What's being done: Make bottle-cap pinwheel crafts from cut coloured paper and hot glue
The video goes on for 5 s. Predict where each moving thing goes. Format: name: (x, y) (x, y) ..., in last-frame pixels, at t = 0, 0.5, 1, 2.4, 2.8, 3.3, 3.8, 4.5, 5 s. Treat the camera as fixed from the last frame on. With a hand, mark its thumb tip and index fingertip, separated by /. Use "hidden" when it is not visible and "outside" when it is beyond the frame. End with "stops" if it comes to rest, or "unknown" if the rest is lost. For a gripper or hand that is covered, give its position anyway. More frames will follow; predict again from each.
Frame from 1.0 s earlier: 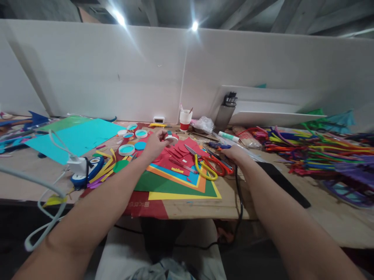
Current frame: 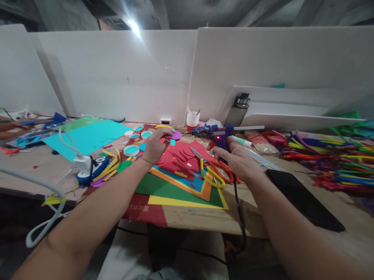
blue hot glue gun: (219, 133) (215, 135) (214, 137) (235, 133) (235, 143) (234, 155) stops
left hand: (169, 138)/(173, 135) (171, 139)/(175, 137) (171, 140)/(176, 137) (174, 137)/(172, 132) (175, 137)/(170, 132) (177, 138)/(171, 134) (175, 140)/(173, 135) stops
right hand: (214, 147)/(213, 144) (210, 148)/(207, 138) (208, 149)/(207, 139) (229, 141)/(228, 140) unknown

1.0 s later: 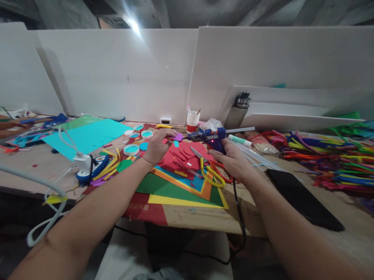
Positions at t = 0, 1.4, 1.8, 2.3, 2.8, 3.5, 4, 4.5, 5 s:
white bottle-cap pinwheel with purple backing: (178, 138) (170, 135) (172, 136) (173, 137) stops
blue hot glue gun: (214, 136) (236, 132) (235, 143) (235, 155) stops
left hand: (171, 139)/(176, 136) (174, 136)/(172, 132) (175, 136)/(170, 131) (177, 137)/(171, 134) (175, 139)/(173, 134) stops
right hand: (209, 148)/(207, 138) (229, 140)/(228, 139) unknown

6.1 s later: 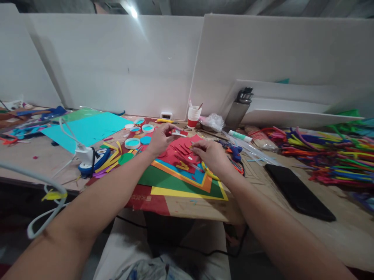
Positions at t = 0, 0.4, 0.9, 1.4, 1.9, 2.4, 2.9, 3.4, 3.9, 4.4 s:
white bottle-cap pinwheel with purple backing: (178, 134) (187, 138) (189, 141) (189, 141) (189, 141) (189, 141) stops
yellow paper strip: (191, 149) (198, 140) (197, 141) hidden hidden hidden (199, 140) (199, 136) stops
left hand: (182, 135)/(179, 130) (183, 139)/(183, 137) (181, 143)/(187, 140) (181, 142)/(186, 140) (182, 142)/(187, 139) (183, 142)/(187, 139) (190, 146)/(185, 141) (192, 145)/(188, 140) stops
right hand: (192, 149)/(190, 151) (203, 140)/(200, 138) (202, 141)/(197, 139) (198, 142)/(194, 142) (197, 144)/(192, 144) (195, 145)/(190, 142) (196, 143)/(193, 135) (193, 143)/(193, 142) stops

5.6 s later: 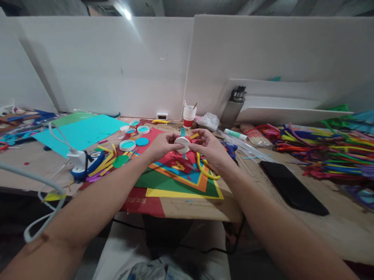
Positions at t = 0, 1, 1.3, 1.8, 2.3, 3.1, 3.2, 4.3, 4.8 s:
white bottle-cap pinwheel with purple backing: (182, 145) (178, 142) (175, 138) (165, 131) (168, 132) (168, 133) (169, 133) (169, 130) (174, 130)
yellow paper strip: (193, 137) (189, 138) (182, 131) (172, 121) (174, 122) (175, 124) (176, 124) hidden hidden
left hand: (185, 146)/(183, 141) (180, 143)/(180, 138) (179, 138)/(175, 132) (170, 130)/(167, 128) (171, 131)/(169, 129) (173, 133)/(170, 129) (173, 133)/(170, 129) (168, 134)/(173, 129) (166, 135)/(174, 130)
right hand: (188, 144)/(191, 132) (187, 144)/(185, 140) (189, 144)/(188, 143) (181, 165)/(179, 165) (177, 172)/(178, 171) (179, 171)/(178, 169) (179, 171)/(178, 168) (224, 152)/(228, 152) (225, 147)/(229, 145)

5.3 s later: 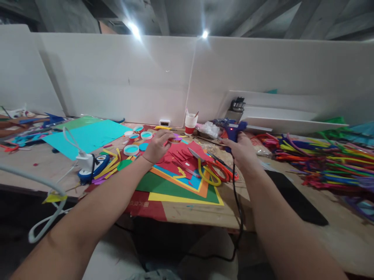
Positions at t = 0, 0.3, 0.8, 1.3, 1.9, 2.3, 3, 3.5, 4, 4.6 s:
blue hot glue gun: (233, 129) (210, 134) (204, 138) (203, 139) (203, 140) (205, 140) (220, 147) (228, 151) (231, 156) (231, 156)
left hand: (169, 141)/(177, 137) (167, 139)/(173, 138) (166, 139)/(173, 138) (167, 140)/(173, 139) (167, 140)/(173, 140) (167, 140)/(174, 141) (168, 137)/(168, 132) (170, 138)/(171, 134) (171, 141)/(173, 137) (172, 141)/(173, 138)
right hand: (221, 138)/(224, 133) (204, 146)/(201, 141) (200, 150)/(197, 139) stops

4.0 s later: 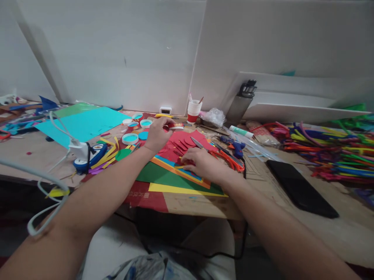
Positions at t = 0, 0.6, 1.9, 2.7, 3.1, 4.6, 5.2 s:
white bottle-cap pinwheel with purple backing: (176, 128) (176, 128) (185, 131) (188, 134) (188, 133) (189, 135) (191, 136)
yellow paper strip: hidden hidden hidden (195, 132) (195, 133) hidden (205, 135)
yellow paper strip: (181, 167) (178, 162) (206, 132) (192, 136) hidden hidden (192, 123)
left hand: (172, 129)/(174, 125) (173, 129)/(174, 125) (175, 133)/(183, 131) (181, 135)/(189, 136) (181, 135)/(188, 136) (181, 137)/(189, 136) (193, 139)/(189, 130)
right hand: (183, 167)/(181, 164) (183, 160)/(181, 162) (210, 135)/(208, 135) (199, 138)/(197, 140) (197, 139)/(196, 141) (197, 143)/(196, 125) (194, 140)/(200, 129)

